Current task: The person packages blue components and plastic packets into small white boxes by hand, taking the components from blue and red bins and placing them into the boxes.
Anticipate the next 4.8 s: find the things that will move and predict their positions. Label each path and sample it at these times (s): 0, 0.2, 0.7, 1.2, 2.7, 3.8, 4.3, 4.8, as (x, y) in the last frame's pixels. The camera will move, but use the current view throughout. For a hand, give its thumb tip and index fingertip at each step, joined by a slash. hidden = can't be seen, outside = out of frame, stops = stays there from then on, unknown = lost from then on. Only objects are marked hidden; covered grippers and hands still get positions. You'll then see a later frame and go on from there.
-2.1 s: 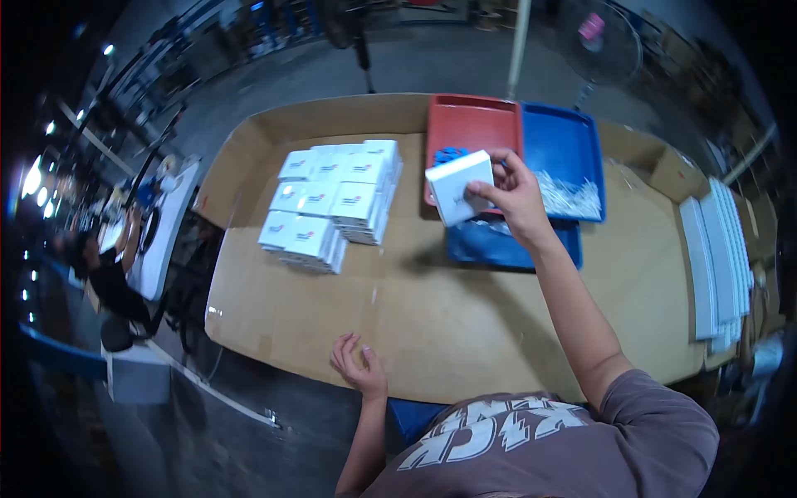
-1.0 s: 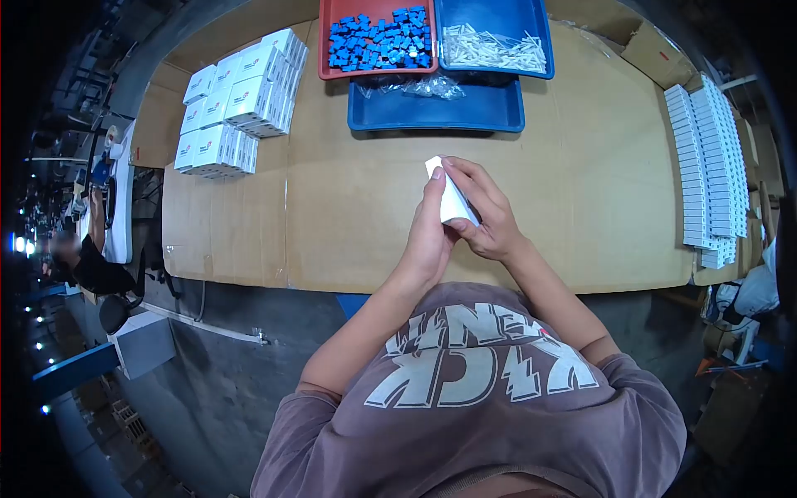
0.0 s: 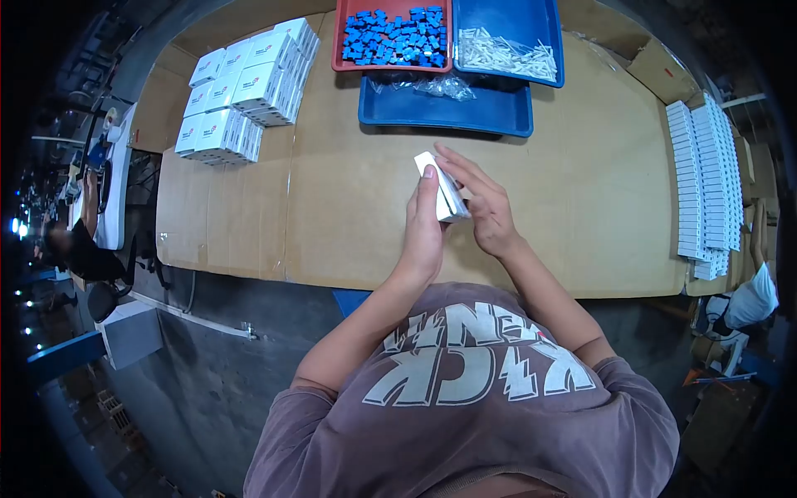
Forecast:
small white cardboard box: (443, 188) (436, 185) (427, 187) (431, 194) (420, 204) (443, 195) (445, 173) (425, 171)
left hand: (422, 170)/(449, 170) (427, 170)/(427, 153) (429, 179)/(416, 148) (433, 194)/(413, 154) (415, 219)/(412, 161) (413, 170)/(451, 165) (441, 178)/(413, 137) (413, 165)/(418, 151)
right hand: (462, 200)/(443, 160) (450, 197)/(442, 165) (444, 210)/(435, 175) (450, 216)/(440, 183) (438, 202)/(421, 179) (441, 240)/(442, 158) (484, 175)/(451, 143) (444, 200)/(435, 161)

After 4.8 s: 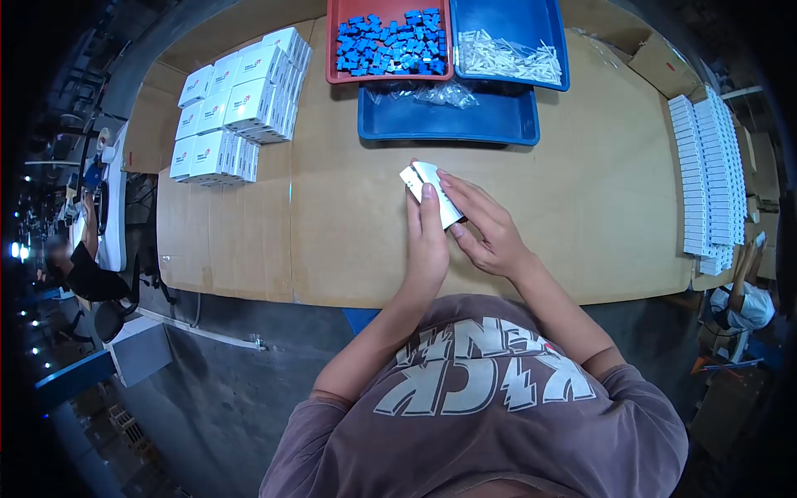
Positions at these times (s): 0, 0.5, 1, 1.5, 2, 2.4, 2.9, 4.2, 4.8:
small white cardboard box: (433, 194) (435, 196) (434, 206) (441, 195) (434, 208) (427, 198) (435, 207) (448, 211) (444, 221)
left hand: (421, 189)/(424, 170) (425, 191)/(443, 182) (426, 199)/(444, 193) (463, 226)/(408, 152) (408, 189)/(429, 162) (407, 198)/(418, 163) (413, 208)/(420, 163) (463, 234)/(434, 169) (438, 240)/(435, 178)
right hand: (454, 225)/(444, 185) (455, 221)/(450, 187) (455, 230)/(450, 197) (476, 194)/(459, 176) (433, 235)/(439, 187) (437, 231)/(440, 189) (448, 231)/(447, 191) (453, 216)/(445, 186) (460, 218)/(435, 201)

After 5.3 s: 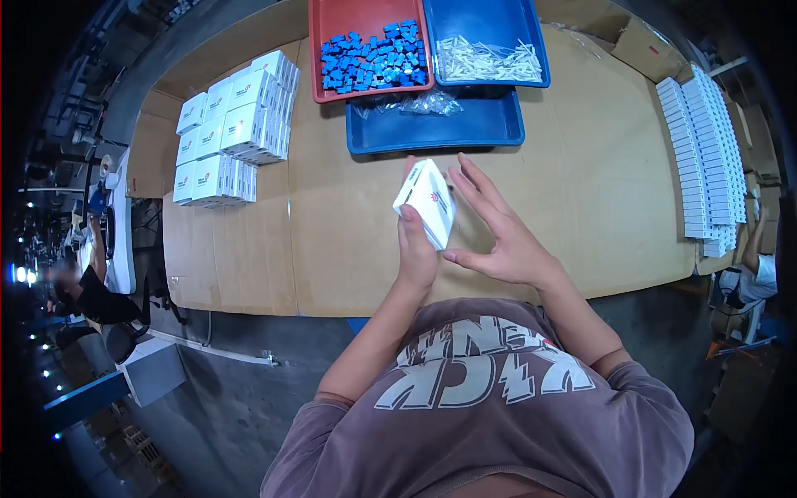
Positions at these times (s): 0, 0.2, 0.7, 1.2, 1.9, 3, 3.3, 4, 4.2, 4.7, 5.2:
small white cardboard box: (426, 203) (447, 219) (447, 214) (420, 203) (422, 208) (432, 207) (445, 204) (423, 211) (423, 216) (447, 228) (452, 212)
left hand: (399, 208)/(417, 164) (403, 197)/(451, 181) (410, 196)/(454, 184) (394, 191)/(424, 177) (405, 199)/(434, 192) (435, 216)/(407, 167) (468, 234)/(412, 164) (392, 219)/(410, 170) (391, 222)/(409, 172) (424, 238)/(441, 176) (462, 237)/(431, 173)
right hand: (448, 253)/(453, 172) (449, 260)/(442, 185) (454, 262)/(441, 181) (443, 235)/(429, 189) (445, 226)/(435, 197) (464, 208)/(451, 186) (456, 211)/(446, 189) (434, 241)/(435, 200) (434, 245)/(433, 203) (471, 209)/(444, 211) (461, 210)/(449, 196)

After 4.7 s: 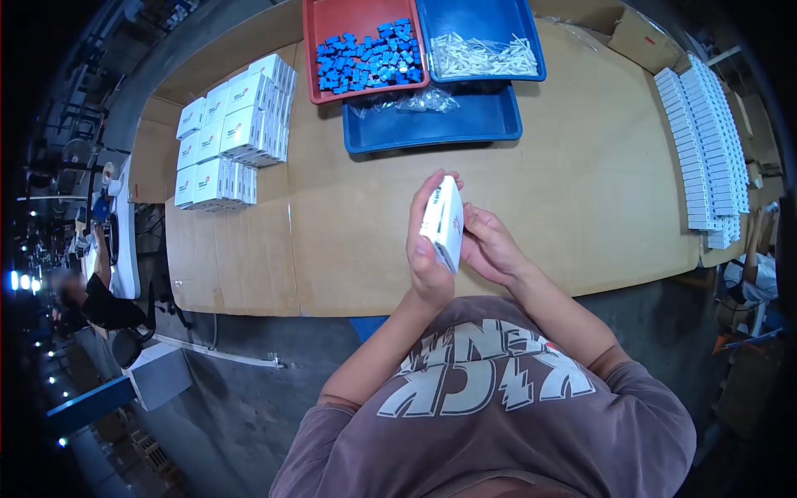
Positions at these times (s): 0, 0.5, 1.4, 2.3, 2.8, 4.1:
small white cardboard box: (443, 223) (448, 207) (425, 195) (441, 211) (428, 192) (425, 200)
left hand: (418, 233)/(436, 171) (457, 231)/(427, 168) (433, 217)/(406, 162) (412, 193)/(450, 184) (414, 189)/(419, 170) (416, 197)/(442, 201)
right hand: (468, 204)/(442, 207) (457, 204)/(446, 192) (444, 196)/(431, 179) (435, 248)/(432, 175) (457, 189)/(439, 160) (445, 217)/(439, 192)

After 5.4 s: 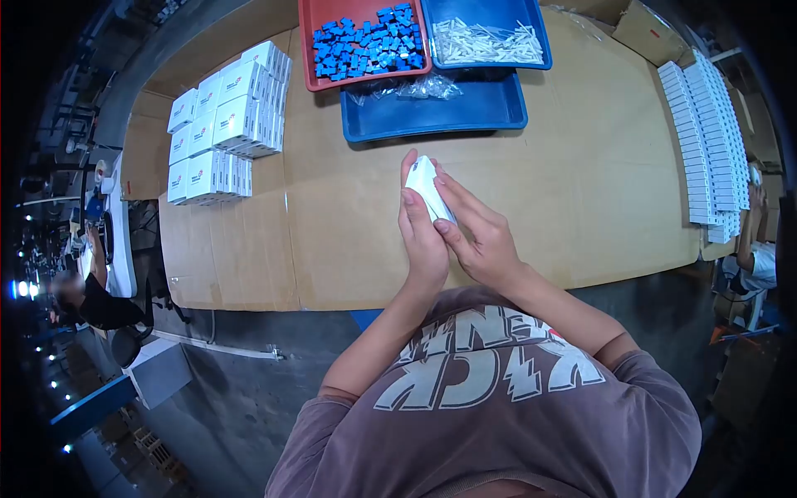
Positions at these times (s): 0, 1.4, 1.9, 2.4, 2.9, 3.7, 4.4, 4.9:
small white cardboard box: (427, 190) (438, 197) (433, 199) (432, 205) (430, 188) (448, 206) (436, 181) (430, 175)
left hand: (399, 190)/(417, 154) (435, 213)/(421, 158) (444, 207)/(419, 161) (423, 216)/(423, 167) (440, 215)/(403, 156) (416, 184)/(451, 176) (416, 178)/(438, 166) (427, 175)/(432, 163)
right hand: (437, 225)/(436, 184) (456, 186)/(438, 189) (438, 208)/(437, 182) (442, 210)/(432, 178) (450, 201)/(439, 172) (443, 235)/(436, 178) (454, 213)/(447, 172) (451, 197)/(444, 166)

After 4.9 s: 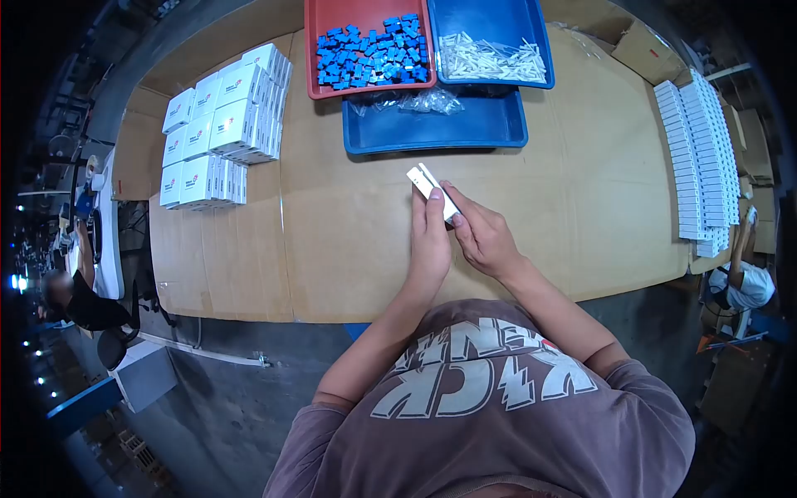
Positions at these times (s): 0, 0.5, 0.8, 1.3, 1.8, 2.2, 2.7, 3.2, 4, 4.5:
small white cardboard box: (433, 193) (433, 199) (432, 199) (440, 211) (437, 218) (431, 206) (435, 218) (448, 231) (433, 219) (433, 225)
left hand: (431, 193)/(434, 179) (429, 199)/(440, 188) (426, 198)/(441, 194) (454, 230)/(414, 175) (409, 205)/(428, 182) (399, 196)/(421, 168) (400, 213)/(423, 172) (412, 232)/(445, 179) (449, 236)/(421, 183) (434, 242)/(422, 191)
right hand: (454, 216)/(448, 185) (454, 221)/(449, 193) (453, 221)/(446, 192) (465, 214)/(454, 192) (440, 239)/(444, 199) (434, 237)/(440, 196) (446, 248)/(446, 201) (476, 218)/(450, 223) (437, 224)/(432, 199) (443, 228)/(427, 199)

